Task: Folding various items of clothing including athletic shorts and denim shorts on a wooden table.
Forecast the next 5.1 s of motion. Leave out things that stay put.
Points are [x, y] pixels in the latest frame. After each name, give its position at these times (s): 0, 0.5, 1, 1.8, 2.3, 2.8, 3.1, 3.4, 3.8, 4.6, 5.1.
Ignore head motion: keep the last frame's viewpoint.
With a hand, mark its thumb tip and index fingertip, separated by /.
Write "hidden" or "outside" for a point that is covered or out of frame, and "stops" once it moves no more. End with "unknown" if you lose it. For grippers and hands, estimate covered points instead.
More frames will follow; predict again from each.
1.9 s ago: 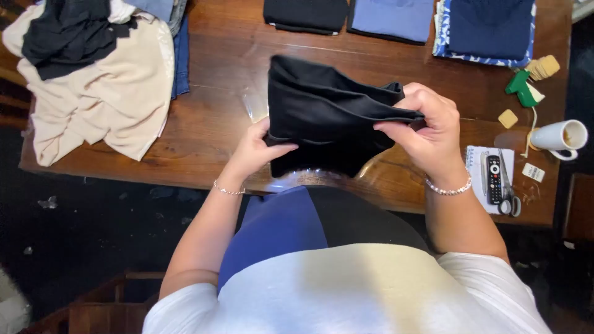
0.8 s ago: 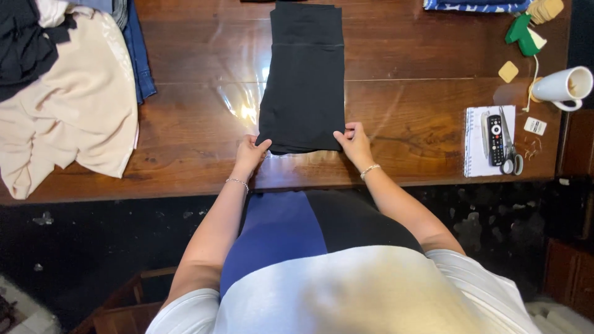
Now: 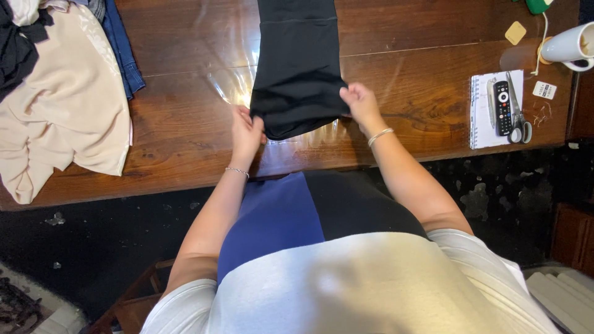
black stretch biker shorts: [297, 60] [297, 56] [294, 66] [298, 67] [303, 66] [303, 68] [305, 68] [304, 67] [304, 68] [305, 66] [307, 91]
left hand: [259, 118]/[250, 113] [267, 105]/[252, 105] [270, 136]/[261, 133] [265, 145]/[263, 140] [268, 131]/[266, 131] [295, 131]/[284, 127] [297, 134]/[280, 118] [304, 126]/[288, 105] [278, 125]/[277, 117] [269, 132]/[280, 132] [220, 86]/[233, 80]
right hand: [345, 88]/[347, 92] [322, 103]/[334, 103] [337, 125]/[343, 134] [338, 127]/[351, 117] [339, 111]/[348, 113] [287, 158]/[291, 117] [310, 106]/[312, 99] [310, 105]/[316, 90] [311, 111]/[307, 104] [341, 122]/[354, 119] [387, 60]/[391, 53]

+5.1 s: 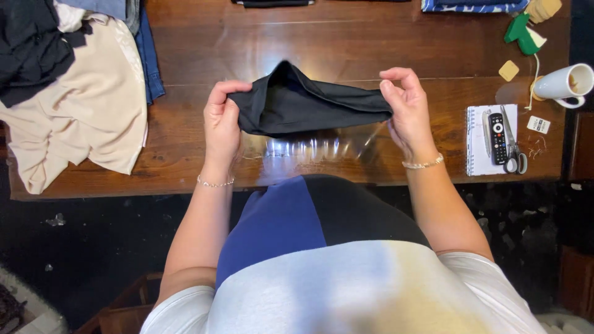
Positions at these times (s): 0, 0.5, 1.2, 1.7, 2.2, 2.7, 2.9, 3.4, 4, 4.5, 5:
black stretch biker shorts: [311, 102] [288, 115] [291, 108] [291, 112] [284, 108] [283, 108] [276, 105] [274, 74] [284, 125] [299, 159] [292, 133]
left hand: [233, 90]/[245, 86] [198, 104]/[196, 99] [213, 96]/[204, 100] [250, 109]/[247, 91] [237, 89]/[241, 84] [236, 76]/[232, 59] [227, 75]/[234, 72] [180, 86]/[183, 90] [169, 120]/[165, 127] [201, 157]/[206, 121] [180, 111]/[184, 100]
right hand: [385, 81]/[389, 76] [365, 112]/[372, 107] [335, 45]/[348, 43] [320, 75]/[312, 67] [301, 57]/[317, 55] [294, 61]/[293, 54] [294, 58]/[295, 50] [342, 85]/[357, 75] [378, 101]/[398, 105] [379, 145]/[381, 136] [380, 133]/[388, 115]

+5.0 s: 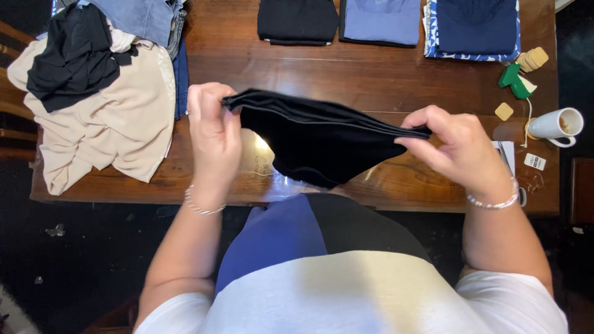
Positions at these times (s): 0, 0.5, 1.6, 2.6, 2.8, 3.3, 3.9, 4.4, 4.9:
black stretch biker shorts: [323, 137] [320, 142] [330, 143] [321, 86] [323, 96] [321, 146] [317, 140] [320, 141] [311, 103]
left hand: [228, 110]/[234, 100] [225, 110]/[235, 113] [280, 109]/[287, 103] [282, 76]/[277, 63] [284, 128]/[288, 120] [289, 151]/[269, 145] [288, 137]/[286, 135] [298, 136]/[289, 138] [282, 89]/[277, 93]
right hand: [400, 143]/[408, 128] [400, 134]/[404, 134] [376, 124]/[370, 122] [370, 99]/[380, 89] [357, 135]/[362, 128] [353, 153]/[364, 148] [348, 143]/[344, 129] [337, 130]/[355, 129] [341, 77]/[344, 73]

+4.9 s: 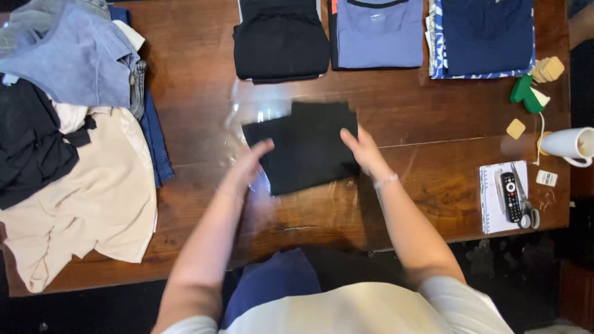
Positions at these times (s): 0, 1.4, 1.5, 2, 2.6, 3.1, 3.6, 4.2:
black stretch biker shorts: [306, 147] [285, 33] [281, 47] stops
black drawstring athletic shorts: [32, 144] [4, 169] [11, 167] outside [197, 242] [272, 257] [284, 231] [301, 271]
left hand: [273, 142]/[267, 140] [50, 136]/outside [57, 129]/[12, 121] outside [180, 320]/[145, 293] [221, 249]/[237, 241] [249, 261]/[256, 232] [337, 299]/[314, 271]
right hand: [341, 129]/[342, 119] [264, 71]/[263, 45] [261, 89]/[263, 59] [231, 182]/[226, 173] [231, 215]/[229, 209] [284, 247]/[281, 220] [315, 223]/[304, 219] [350, 249]/[360, 239]

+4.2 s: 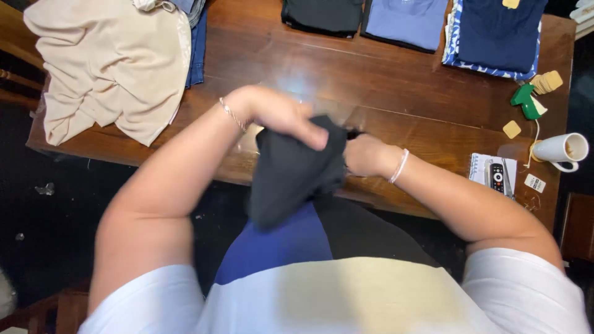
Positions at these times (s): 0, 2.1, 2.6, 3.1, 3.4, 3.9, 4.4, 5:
black drawstring athletic shorts: [295, 169] [326, 25] [331, 66] [314, 117] [314, 118] [312, 119] [306, 110] [303, 110]
left hand: [326, 152]/[310, 149] outside outside [253, 89]/[242, 61] [236, 150]/[223, 144] [217, 155]/[213, 147] [321, 174]/[319, 141] [350, 155]/[353, 153]
right hand: [343, 169]/[354, 164] [444, 34]/[485, 28] [492, 14]/outside [393, 100]/[404, 78] [387, 171]/[406, 166] [393, 179]/[401, 177] [371, 153]/[381, 157] [365, 96]/[378, 105]

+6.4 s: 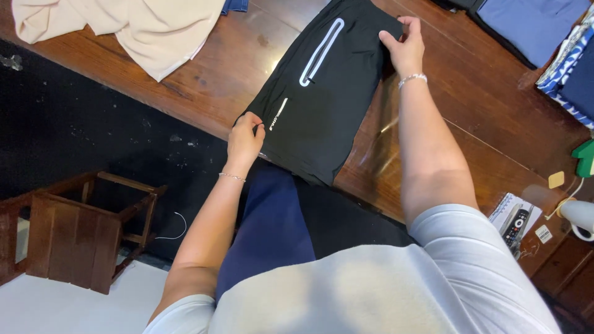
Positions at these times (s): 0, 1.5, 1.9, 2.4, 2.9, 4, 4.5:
black drawstring athletic shorts: [320, 93] [312, 88] [317, 89] [318, 96] [326, 104] [319, 104] [320, 104]
left hand: [260, 126]/[259, 125] [237, 116]/[235, 117] [241, 124]/[239, 113] [322, 189]/[325, 167] [309, 152]/[308, 152] [312, 174]/[318, 166] [309, 194]/[316, 187]

